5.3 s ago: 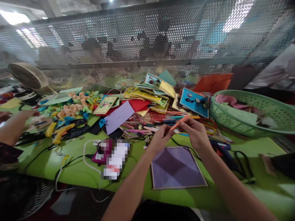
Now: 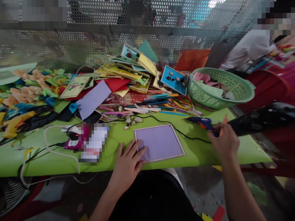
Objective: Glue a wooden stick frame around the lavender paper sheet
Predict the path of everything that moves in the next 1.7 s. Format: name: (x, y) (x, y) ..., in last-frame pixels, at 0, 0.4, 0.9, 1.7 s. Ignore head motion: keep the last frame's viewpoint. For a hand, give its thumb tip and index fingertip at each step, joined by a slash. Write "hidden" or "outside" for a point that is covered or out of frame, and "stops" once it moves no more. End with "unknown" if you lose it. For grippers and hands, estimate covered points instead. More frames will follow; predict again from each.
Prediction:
orange pen: (224, 122) (223, 124) (218, 136) (164, 136)
left hand: (141, 158)/(147, 148) (143, 161)/(148, 149) (149, 163)/(150, 148) (147, 163)/(149, 152)
right hand: (210, 130)/(216, 129) (209, 131)/(213, 128) (210, 134)/(208, 130) (157, 136)/(156, 133)

